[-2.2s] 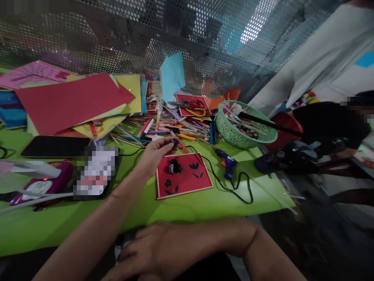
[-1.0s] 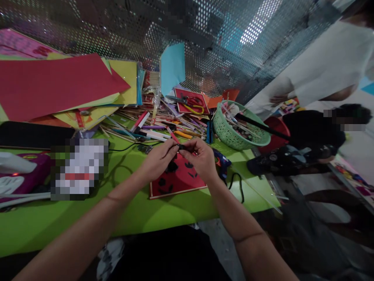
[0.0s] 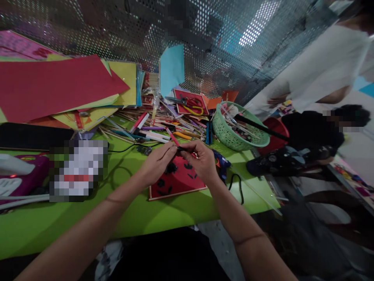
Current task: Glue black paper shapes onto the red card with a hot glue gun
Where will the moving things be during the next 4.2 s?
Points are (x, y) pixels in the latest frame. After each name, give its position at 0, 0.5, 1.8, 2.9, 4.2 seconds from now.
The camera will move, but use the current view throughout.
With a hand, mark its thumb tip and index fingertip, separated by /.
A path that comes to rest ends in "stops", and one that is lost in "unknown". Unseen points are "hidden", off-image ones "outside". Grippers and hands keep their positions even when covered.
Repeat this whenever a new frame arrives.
small black paper shape: (179, 148) (178, 150) (177, 152) (184, 147) (195, 155)
left hand: (177, 148)/(175, 157) (177, 151)/(173, 160) (173, 150)/(174, 159) (167, 211)/(168, 209) (159, 147)/(156, 150)
right hand: (182, 152)/(180, 148) (179, 155)/(177, 149) (179, 155)/(177, 149) (183, 150)/(184, 144) (195, 159)/(197, 152)

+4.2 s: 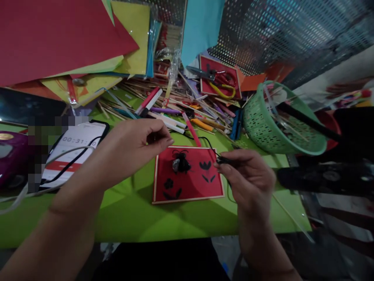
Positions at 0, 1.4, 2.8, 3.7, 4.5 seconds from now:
small black paper shape: (221, 160) (201, 155) (198, 157) (199, 155) (201, 156)
left hand: (170, 140)/(165, 143) (201, 156)/(196, 159) (200, 159)/(199, 159) (200, 159)/(199, 158) (202, 157)/(198, 158)
right hand: (220, 166)/(225, 155) (203, 160)/(201, 153) (199, 162)/(197, 155) (201, 160)/(200, 154) (200, 161)/(201, 155)

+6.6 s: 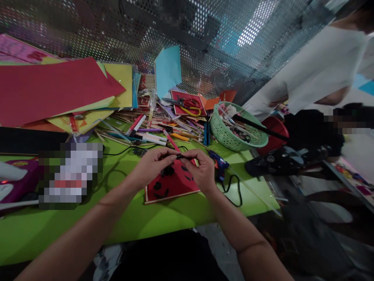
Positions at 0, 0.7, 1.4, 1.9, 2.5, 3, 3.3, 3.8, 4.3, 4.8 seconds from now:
small black paper shape: (179, 156) (170, 147) (172, 148) (174, 150) (173, 151) (169, 148) (170, 150) stops
blue hot glue gun: (219, 163) (220, 163) (221, 163) (237, 163) (243, 162) (205, 156) (203, 156) (200, 157) stops
left hand: (179, 157)/(181, 154) (171, 148)/(171, 143) (173, 153)/(172, 144) (175, 154)/(175, 147) (179, 157)/(177, 147) (175, 153)/(174, 144) stops
right hand: (183, 159)/(183, 157) (206, 147)/(203, 146) (217, 166)/(225, 172) (238, 168)/(237, 168) (238, 173)/(228, 170) (198, 167)/(195, 162) (196, 166)/(195, 166) (192, 167)/(193, 168) (192, 168)/(194, 168) (191, 168)/(190, 163)

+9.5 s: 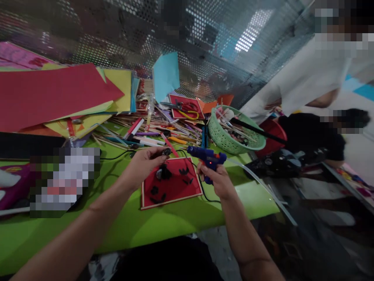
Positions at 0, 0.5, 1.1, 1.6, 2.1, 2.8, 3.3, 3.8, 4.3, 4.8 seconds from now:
small black paper shape: (167, 151) (172, 156) (177, 161) (181, 164) (182, 166) (183, 168) (184, 171) stops
blue hot glue gun: (208, 157) (229, 163) (219, 159) stops
left hand: (172, 157)/(170, 149) (178, 163)/(175, 154) (180, 167)/(180, 159) (183, 169)/(184, 163) (185, 171)/(186, 165) (185, 172)/(187, 165) (171, 157)/(171, 145) stops
right hand: (199, 165)/(197, 167) (226, 161)/(222, 167) (207, 171)/(210, 168) (180, 169)/(187, 165) (181, 169)/(187, 165) (182, 171)/(185, 165) (189, 173)/(193, 169) (184, 174)/(192, 172) (183, 174)/(191, 172) (194, 169)/(190, 169)

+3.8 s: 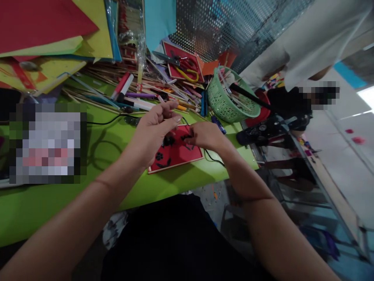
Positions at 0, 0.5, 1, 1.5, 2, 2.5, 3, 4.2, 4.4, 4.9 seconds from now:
pink pen: (171, 109) (171, 109) (171, 109) (171, 109) (171, 109) (171, 109) (171, 109) (151, 95) (149, 101) (149, 101)
left hand: (182, 118)/(181, 105) (181, 119)/(181, 107) (179, 117)/(179, 104) (164, 101)/(162, 91) (159, 103)/(158, 91) (160, 104)/(160, 92) (157, 104)/(157, 92) (162, 106)/(161, 103) (157, 120)/(157, 122) (148, 124)/(147, 128)
right hand: (185, 141)/(192, 138) (184, 141)/(191, 139) (197, 134)/(192, 135) (195, 144)/(185, 138) (197, 140)/(188, 134) (189, 128)/(183, 130) (189, 124)/(187, 127) (176, 91)/(170, 86) (189, 118)/(189, 119) (203, 124)/(199, 123)

